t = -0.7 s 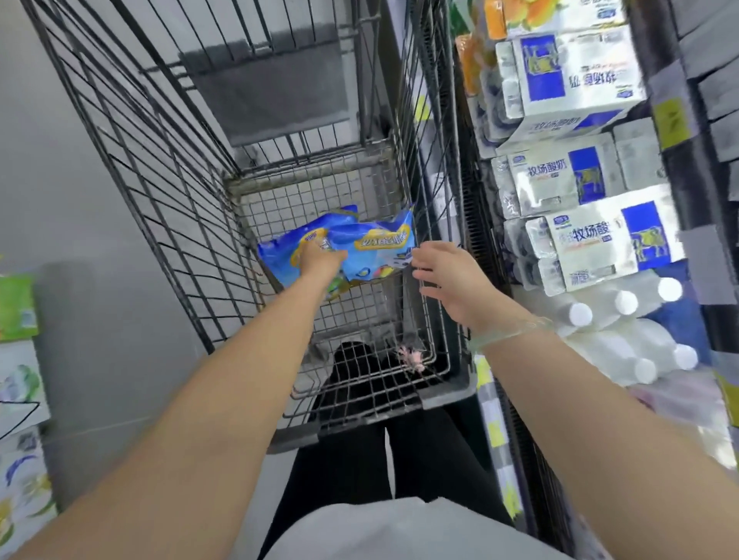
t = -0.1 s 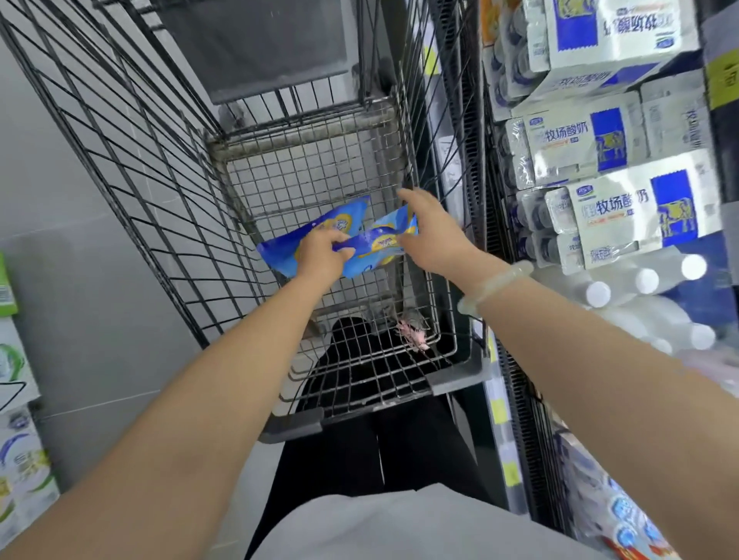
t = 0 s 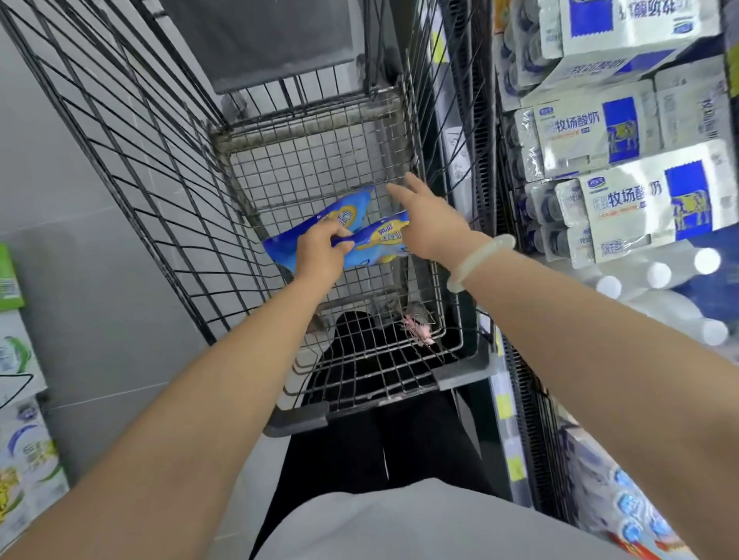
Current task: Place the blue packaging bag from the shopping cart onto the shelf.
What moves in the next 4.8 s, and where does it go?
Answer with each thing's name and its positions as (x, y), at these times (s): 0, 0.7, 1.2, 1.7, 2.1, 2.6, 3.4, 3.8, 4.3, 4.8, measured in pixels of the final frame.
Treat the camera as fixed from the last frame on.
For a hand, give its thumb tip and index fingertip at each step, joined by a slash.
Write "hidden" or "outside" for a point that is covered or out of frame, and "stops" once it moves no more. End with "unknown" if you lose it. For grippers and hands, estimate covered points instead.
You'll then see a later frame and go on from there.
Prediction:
blue cheese stick pouch: (376, 242) (368, 254) (358, 255) (362, 244) (357, 259) (527, 492) outside outside outside outside
blue cheese stick pouch: (314, 231) (298, 236) (314, 228) (285, 289) hidden hidden outside outside outside outside
left hand: (348, 243)/(347, 238) (299, 268)/(271, 254) (301, 258)/(300, 253) (295, 249)/(299, 256) (261, 236)/(261, 252) (403, 424)/(404, 464) outside outside outside outside
right hand: (413, 227)/(390, 184) (411, 240)/(430, 210) (380, 251)/(386, 241) (388, 215)/(392, 206) (407, 330)/(411, 316) outside/(585, 542) outside outside outside outside

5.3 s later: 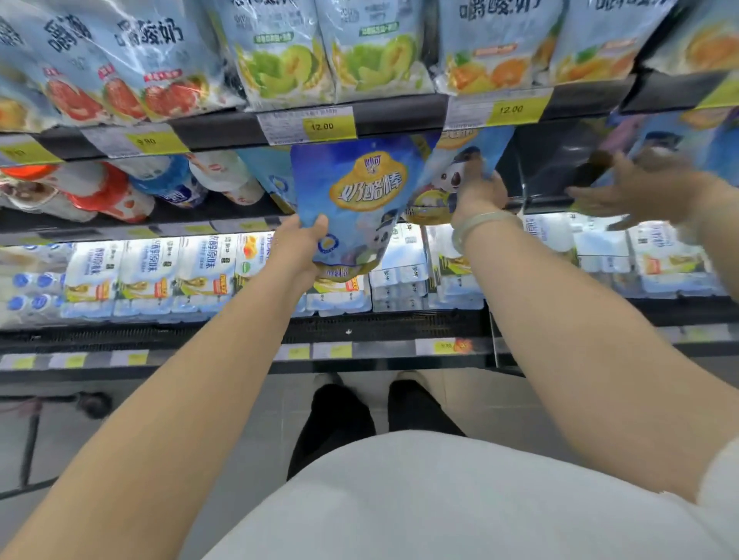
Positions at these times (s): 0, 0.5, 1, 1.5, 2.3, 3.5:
blue cheese stick pouch: (453, 173) (433, 166) hidden hidden hidden hidden
blue cheese stick pouch: (358, 206) (338, 208) (385, 201) (450, 160) (425, 171) (415, 165)
left hand: (325, 214)/(328, 213) (311, 224)/(315, 224) (352, 220)/(356, 218) (399, 166)/(399, 161) (398, 143)/(415, 161) (303, 169)/(315, 188)
right hand: (479, 148)/(467, 160) (440, 133)/(431, 153) (478, 151)/(433, 179) (432, 160)/(468, 179) (437, 143)/(453, 165) (426, 134)/(421, 156)

